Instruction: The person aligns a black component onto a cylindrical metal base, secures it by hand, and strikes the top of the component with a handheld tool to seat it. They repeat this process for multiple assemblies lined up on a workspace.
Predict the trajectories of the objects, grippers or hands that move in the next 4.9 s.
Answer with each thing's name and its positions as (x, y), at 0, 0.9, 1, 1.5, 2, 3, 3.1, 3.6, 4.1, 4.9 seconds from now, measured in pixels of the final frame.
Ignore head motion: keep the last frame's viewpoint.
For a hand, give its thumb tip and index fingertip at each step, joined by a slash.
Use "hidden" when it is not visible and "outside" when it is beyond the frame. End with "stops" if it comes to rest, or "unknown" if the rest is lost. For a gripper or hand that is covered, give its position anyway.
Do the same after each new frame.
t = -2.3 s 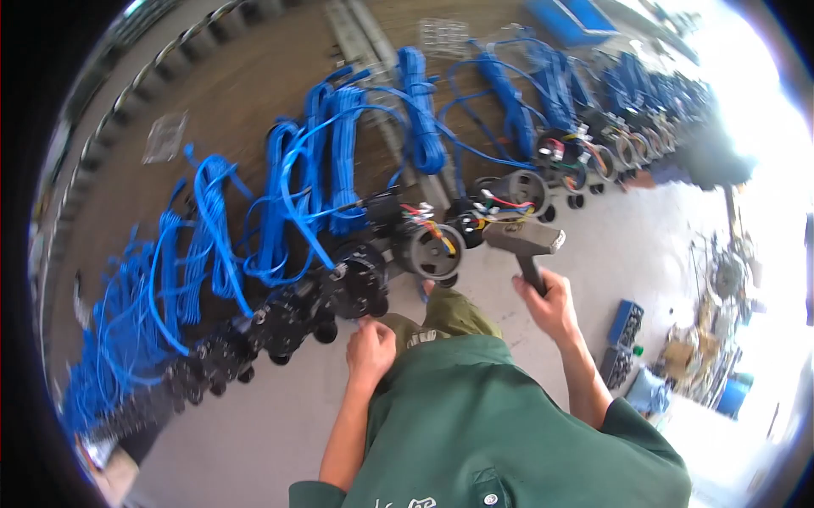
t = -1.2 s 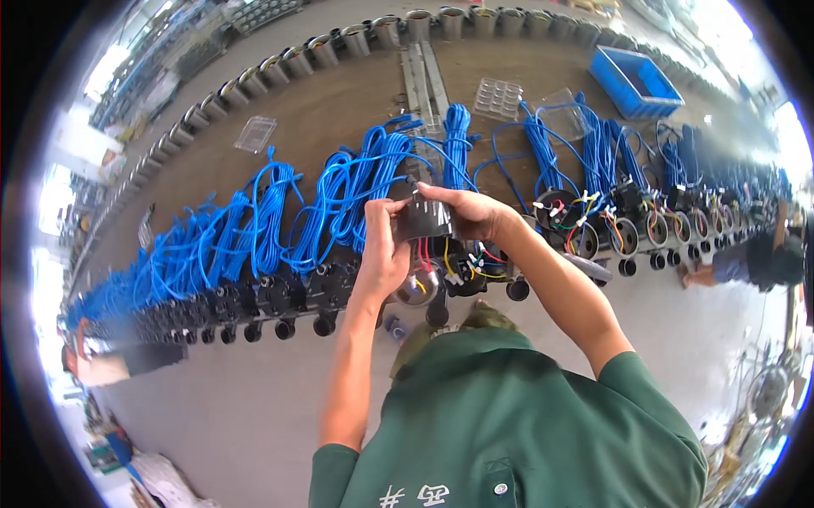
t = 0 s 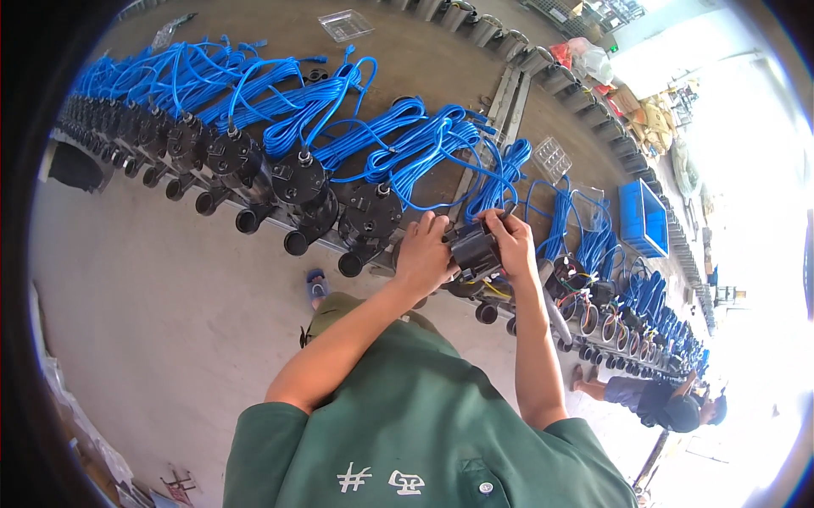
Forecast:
hammer: (552, 302) (552, 302) (552, 302) (552, 302) (552, 302) (538, 301) (535, 301) (527, 293) (509, 280) (571, 273)
black pump cap with blue cord: (473, 248) (466, 253) (468, 256) (464, 254) (448, 251) (420, 269) (419, 269) (417, 265) (440, 260) (454, 257)
cylindrical metal pump body: (460, 278) (460, 278) (460, 278) (460, 278) (430, 270) (458, 269) (458, 267) (459, 263) hidden hidden
left hand: (452, 265)/(450, 247) (438, 277)/(438, 255) (439, 279)/(437, 258) (438, 277)/(441, 249) (437, 251)/(426, 220) (441, 258)/(433, 232) (441, 259)/(432, 233) (439, 258)/(432, 233) (460, 287)/(440, 228) (461, 279)/(442, 228)
right hand: (489, 214)/(480, 218) (485, 221)/(484, 220) (483, 222)/(482, 223) (481, 223)/(484, 222) (451, 230)/(456, 231) (541, 314)/(549, 297) (536, 314)/(543, 302) (516, 301)/(522, 283) (484, 298)/(495, 271) (548, 286)/(535, 299)

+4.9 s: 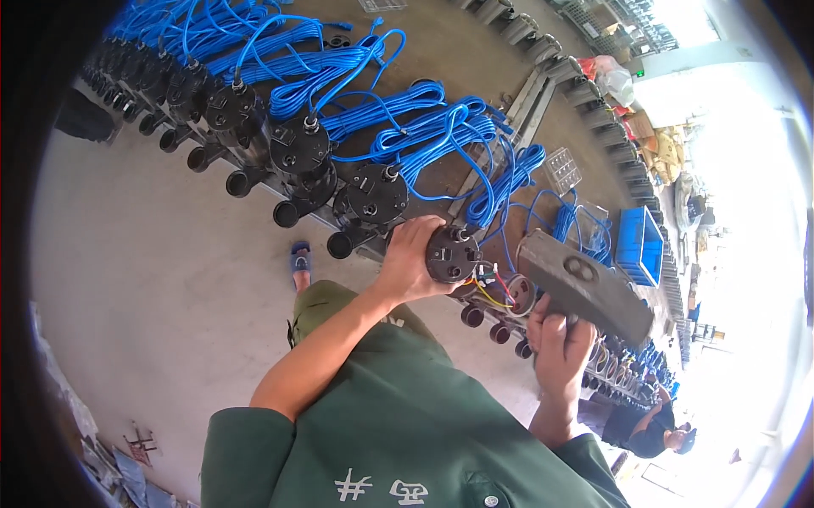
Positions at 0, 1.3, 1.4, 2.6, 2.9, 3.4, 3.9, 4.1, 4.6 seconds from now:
hammer: (576, 295) (540, 294) (523, 285) (459, 339) (511, 323) (489, 331) (467, 324) (471, 319) (492, 321)
black pump cap with blue cord: (452, 254) (489, 242) (497, 241) (428, 249) (422, 251) (444, 243) stops
left hand: (456, 279)/(445, 223) (445, 279)/(442, 223) (447, 278)/(442, 222) (392, 287)/(387, 267) (387, 289)/(385, 274) (399, 292)/(392, 279) (394, 298)/(394, 272) stops
right hand: (553, 306)/(535, 316) (508, 312)/(502, 306) (499, 304)/(497, 300) (451, 344)/(446, 365) (504, 326)/(481, 334) (475, 333)/(471, 350) (452, 329)/(447, 346) (457, 323)/(450, 342) (481, 321)/(471, 342)

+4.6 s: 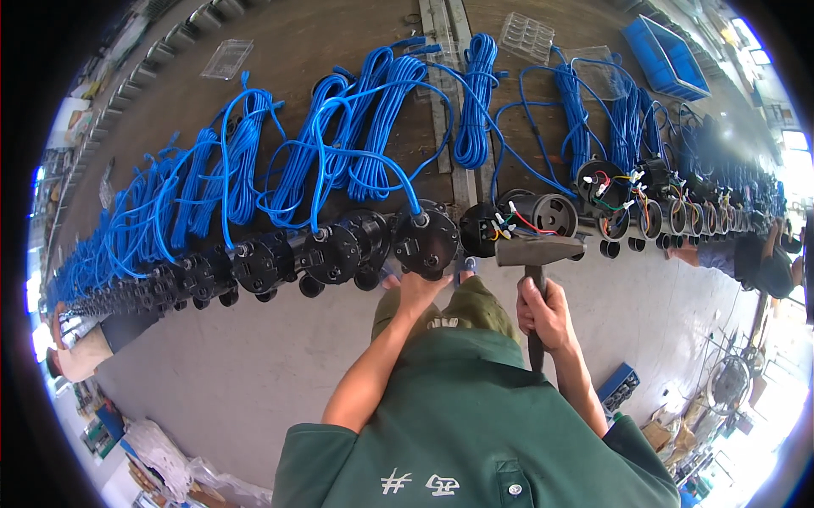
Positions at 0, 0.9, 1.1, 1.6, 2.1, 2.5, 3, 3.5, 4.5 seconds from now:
hammer: (535, 271) (506, 266) (516, 268) (506, 294) (499, 319) (490, 326) (608, 299) (661, 229) (681, 224)
left hand: (454, 279)/(436, 256) (448, 269)/(432, 244) (449, 271)/(434, 250) (447, 275)/(434, 248) (453, 277)/(437, 251) (432, 292)/(418, 282) (489, 314)/(486, 303) (566, 166)/(554, 158) (568, 156)/(566, 145)
right hand: (523, 279)/(526, 302) (498, 278)/(499, 298) (504, 281)/(510, 299) (493, 311)/(503, 308) (489, 318)/(501, 313) (494, 328)/(507, 324) (599, 302)/(613, 305) (655, 240)/(667, 229) (661, 123)/(658, 122)

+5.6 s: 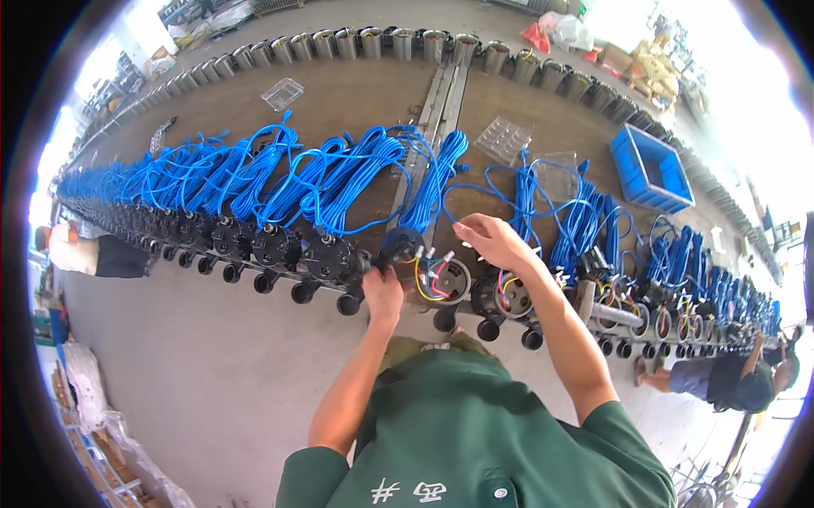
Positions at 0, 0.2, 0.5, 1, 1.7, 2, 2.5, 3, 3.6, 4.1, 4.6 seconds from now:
hammer: (602, 310) (602, 310) (602, 310) (602, 310) (602, 310) (602, 310) (602, 310) (602, 310) (602, 310) (594, 313) (529, 291)
black pump cap with blue cord: (402, 246) (447, 218) (470, 242) (488, 239) (481, 260) (477, 262) (477, 265) (451, 279) (449, 280) stops
cylindrical metal pump body: (443, 279) (443, 279) (443, 279) (453, 284) (455, 278) (459, 282) (465, 288) (438, 292) (449, 301) stops
left hand: (394, 265)/(399, 264) (421, 227)/(425, 198) (451, 241)/(471, 212) (448, 262)/(449, 257) (466, 282)/(430, 250) (462, 283)/(434, 238) (451, 274)/(447, 255) (423, 275)/(433, 264) (448, 272)/(445, 256) (445, 279)/(435, 262) (446, 279)/(435, 260)
right hand: (458, 227)/(464, 229) (464, 187)/(452, 214) (482, 205)/(466, 226) (492, 221)/(477, 219) (489, 229)/(479, 233) (485, 227)/(477, 233) (492, 230)/(483, 235) (460, 251)/(454, 248) (612, 294)/(614, 276) (616, 327)/(621, 313) (517, 316)/(523, 307)

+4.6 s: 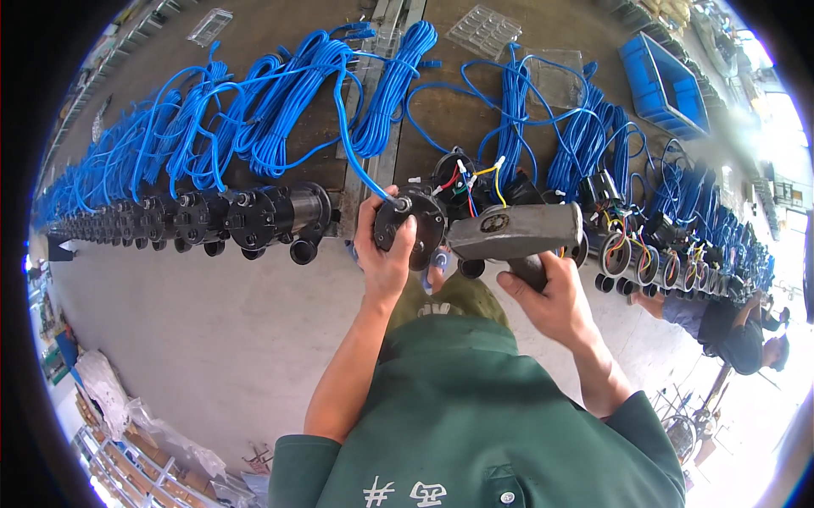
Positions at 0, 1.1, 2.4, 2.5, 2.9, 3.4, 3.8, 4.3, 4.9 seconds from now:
hammer: (521, 244) (512, 232) (417, 252) (421, 242) (471, 226) (517, 256) (500, 281) (544, 273) (469, 279)
black pump cap with blue cord: (408, 226) (429, 216) (422, 213) (415, 213) (412, 214) (410, 221) (404, 230) (399, 232) (398, 235)
cylindrical metal pump body: (418, 241) hidden hidden hidden hidden (408, 236) (405, 238) (402, 228) (402, 225)
left hand: (409, 220)/(394, 195) (449, 243)/(403, 188) (434, 245)/(397, 190) (434, 246)/(396, 189) (437, 235)/(395, 187) (411, 263)/(392, 234) (417, 255)/(411, 244) stops
right hand: (504, 280)/(512, 264) (488, 259)/(504, 237) (421, 282)/(442, 270) (422, 279)/(447, 278) (466, 259)/(482, 263) (496, 279)/(500, 295) (497, 295)/(488, 315) (517, 286)/(510, 317) (468, 291)/(472, 317)

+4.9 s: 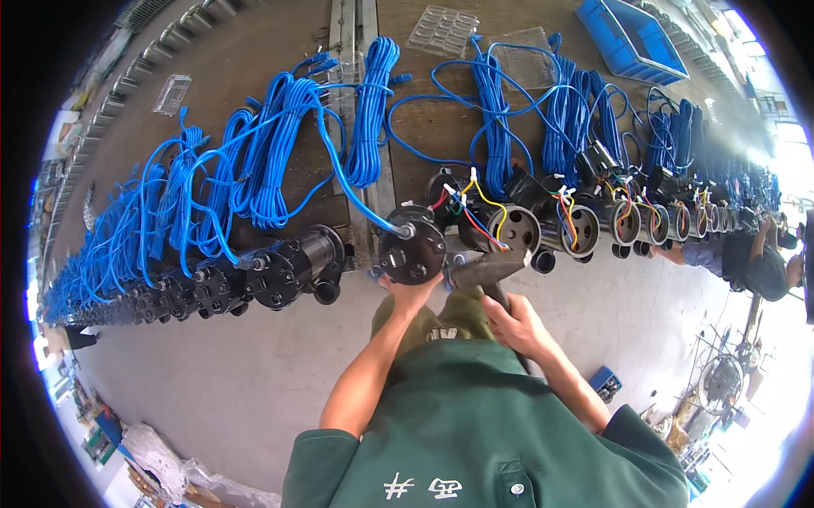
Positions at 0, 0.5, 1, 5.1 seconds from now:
hammer: (491, 282) (528, 290) (525, 282) (785, 296)
black pump cap with blue cord: (412, 251) (416, 249) (420, 247) (762, 325)
cylindrical metal pump body: (413, 241) (418, 252) (421, 252) (760, 321)
right hand: (492, 295)/(502, 318) (517, 306)/(528, 328) (527, 294)/(531, 320) (749, 341)/(783, 288)

